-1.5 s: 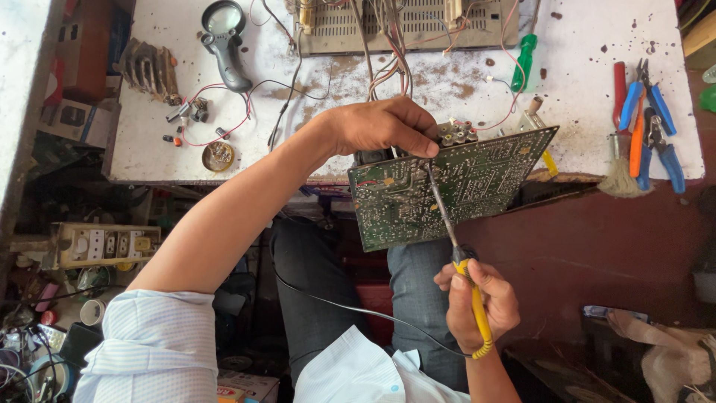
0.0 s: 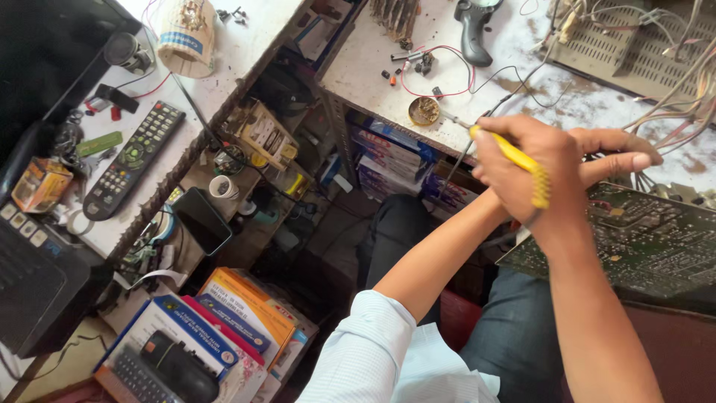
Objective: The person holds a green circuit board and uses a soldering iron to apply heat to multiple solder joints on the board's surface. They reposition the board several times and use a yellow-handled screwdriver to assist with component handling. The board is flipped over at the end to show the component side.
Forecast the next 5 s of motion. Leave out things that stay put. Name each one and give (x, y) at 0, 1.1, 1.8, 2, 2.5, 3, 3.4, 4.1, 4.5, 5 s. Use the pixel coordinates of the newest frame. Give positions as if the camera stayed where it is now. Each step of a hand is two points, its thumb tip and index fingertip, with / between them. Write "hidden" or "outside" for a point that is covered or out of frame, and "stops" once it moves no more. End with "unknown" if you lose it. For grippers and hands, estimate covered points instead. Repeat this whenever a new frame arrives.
green circuit board: (638, 246) (637, 237) (638, 239) (635, 238) (639, 239) (626, 239) (639, 241) (625, 240) (623, 236) (604, 231)
yellow-handled soldering iron: (490, 140) (634, 312) (625, 311) (625, 311) (625, 309) (624, 310) (625, 313) (631, 315) (629, 313) outside
left hand: (627, 185)/(641, 179) (650, 182)/(648, 178) (671, 194)/(628, 193) (665, 191)/(624, 190) (671, 191)/(629, 189) (665, 197)/(631, 181) (696, 205)/(624, 198) (672, 206)/(601, 195) (669, 196)/(609, 193) (621, 180)/(613, 186)
right hand: (480, 135)/(479, 126) (630, 321)/(645, 312) (615, 316)/(637, 312) (615, 316)/(636, 311) (615, 315)/(635, 310) (613, 317)/(635, 312) (614, 319)/(635, 314) (626, 327)/(642, 316) (632, 329)/(642, 318) outside

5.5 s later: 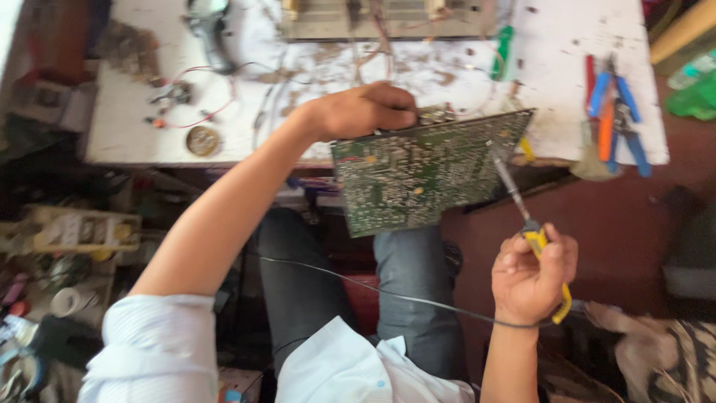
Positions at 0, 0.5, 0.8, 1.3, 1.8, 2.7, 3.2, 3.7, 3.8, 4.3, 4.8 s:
green circuit board: (425, 174) (428, 176) (432, 177) (428, 174) (427, 175) (426, 176) (423, 174) (421, 179) (441, 174) stops
yellow-handled soldering iron: (536, 238) (454, 236) (448, 239) (437, 240) (444, 241) (445, 244) (462, 244) (556, 210) (564, 216) (644, 257) (666, 273)
small yellow screwdriver: (526, 148) (526, 148) (526, 148) (526, 148) (526, 148) (526, 148) (526, 148) (526, 148) (526, 148) (537, 136) (472, 136)
left hand: (410, 118)/(412, 120) (410, 128)/(409, 134) (409, 128)/(410, 135) (400, 128)/(417, 129) (398, 127)/(414, 129) (398, 132)/(415, 130) (396, 127)/(413, 129) (393, 123)/(400, 102) (397, 116)/(401, 92) (554, 175)/(555, 153) (590, 191)/(619, 167)
right hand: (554, 245)/(548, 234) (458, 248)/(463, 233) (446, 249)/(455, 238) (431, 248)/(443, 240) (438, 249)/(449, 238) (442, 252)/(452, 240) (468, 258)/(475, 242) (579, 219)/(567, 207) (583, 222)/(572, 212) (678, 272)/(643, 262) (686, 286)/(644, 282)

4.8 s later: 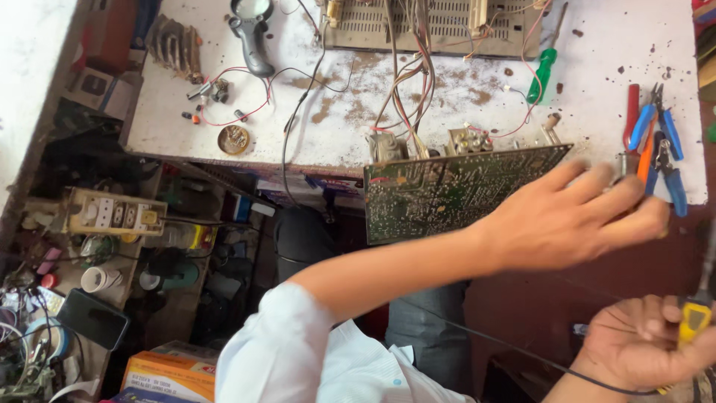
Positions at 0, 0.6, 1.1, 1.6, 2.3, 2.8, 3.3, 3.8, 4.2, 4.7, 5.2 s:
green circuit board: (453, 193) (452, 158) (448, 171) (448, 169) (452, 200) (454, 212) stops
yellow-handled soldering iron: (696, 319) (578, 194) (547, 225) (551, 218) (579, 164) (512, 269) (468, 255) (466, 254) (464, 256) stops
small yellow screwdriver: (492, 157) (378, 152) (409, 164) (425, 190) (434, 169) (435, 121) (432, 107) stops
left hand: (615, 226)/(649, 205) (381, 163)/(373, 138) (420, 185)/(414, 156) (413, 203)/(426, 175) (432, 187)/(427, 167) (433, 147)/(428, 122) (433, 137)/(425, 113) (433, 137)/(423, 114) (434, 137)/(425, 114) (437, 138)/(432, 110) (435, 139)/(431, 112)
right hand: outside/(670, 326) (543, 189)/(576, 180) (533, 207)/(562, 209) (534, 203)/(559, 201) (535, 165)/(555, 160) (519, 291)/(532, 258) (466, 268)/(475, 249) (464, 266)/(472, 249) (460, 267)/(470, 252) stops

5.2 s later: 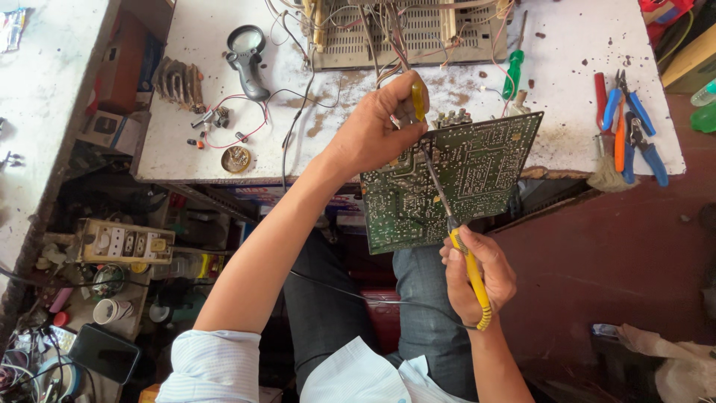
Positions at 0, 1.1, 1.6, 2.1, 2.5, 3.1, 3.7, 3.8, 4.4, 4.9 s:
yellow-handled soldering iron: (458, 237) (461, 239) (460, 240) (463, 238) (463, 238) (467, 238) (468, 238) (468, 238) (535, 239) (571, 232)
right hand: (455, 249)/(462, 229) (460, 252)/(467, 231) (458, 253)/(465, 233) (467, 254)/(471, 232) (469, 252)/(472, 231) (473, 252)/(476, 231) (474, 253)/(476, 229) (475, 252)/(476, 230) (556, 254)/(544, 232) (590, 242)/(577, 225)

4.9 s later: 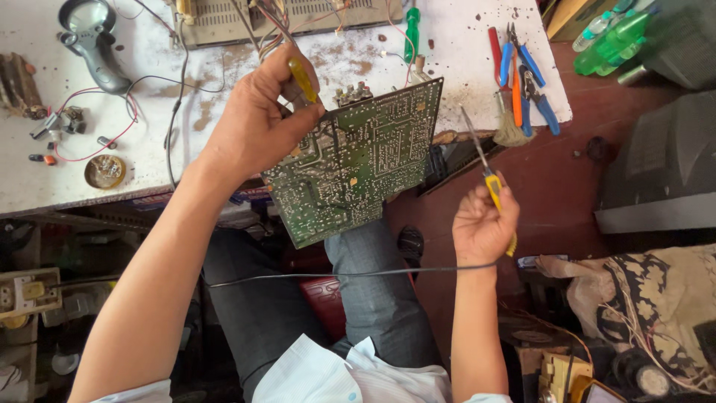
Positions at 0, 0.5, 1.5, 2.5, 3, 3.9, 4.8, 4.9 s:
yellow-handled soldering iron: (493, 185) (403, 216) (387, 225) (396, 221) (394, 219) (395, 220) (500, 185) (498, 170)
small yellow screwdriver: (304, 83) (311, 83) (311, 80) (313, 84) (313, 102) (282, 94) (191, 138) (204, 146)
left hand: (319, 112)/(311, 89) (327, 107)/(312, 85) (328, 109)/(316, 87) (327, 110)/(315, 88) (323, 108)/(324, 94) (306, 99)/(292, 85) (216, 161)/(200, 141) (221, 169)/(210, 152)
right hand: (511, 191)/(497, 177) (407, 228)/(410, 210) (387, 234)/(391, 216) (396, 235)/(402, 215) (395, 233)/(399, 212) (395, 234)/(401, 213) (520, 189)/(503, 175) (517, 172)/(502, 162)

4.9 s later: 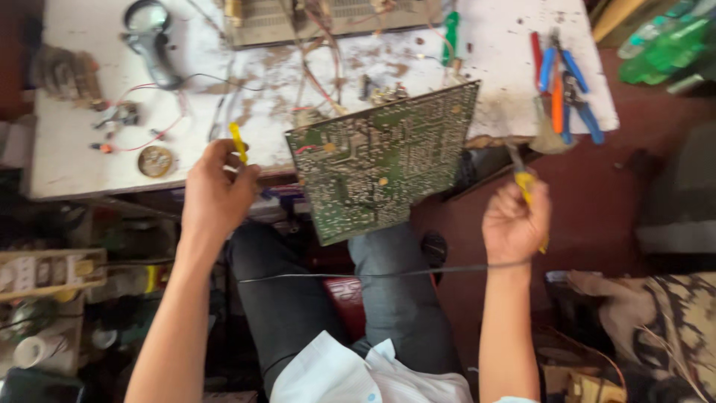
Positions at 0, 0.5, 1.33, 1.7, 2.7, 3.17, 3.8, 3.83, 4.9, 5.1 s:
green circuit board: (383, 163) (383, 163) (390, 172) (388, 171) (390, 169) (390, 170) (389, 169) (389, 169) (396, 177) (396, 177)
yellow-handled soldering iron: (525, 182) (536, 203) (415, 222) (412, 222) (409, 220) (409, 223) (414, 218) (414, 218) (413, 237) (290, 240)
small yellow screwdriver: (239, 144) (252, 128) (228, 134) stops
left hand: (253, 167)/(244, 150) (254, 148)/(248, 134) (287, 150)/(285, 140) (289, 150)/(285, 141) (291, 149)/(286, 142) (291, 151)/(286, 141) (290, 149)/(286, 140) (290, 149)/(285, 140) (327, 287)/(325, 278) (312, 279)/(307, 259)
right hand: (544, 185)/(529, 174) (556, 212)/(537, 205) (416, 233)/(422, 216) (410, 231)/(416, 216) (410, 231)/(416, 215) (410, 232)/(415, 215) (416, 229)/(421, 212) (417, 229)/(421, 211) (415, 255)/(428, 235) (277, 276)/(296, 236)

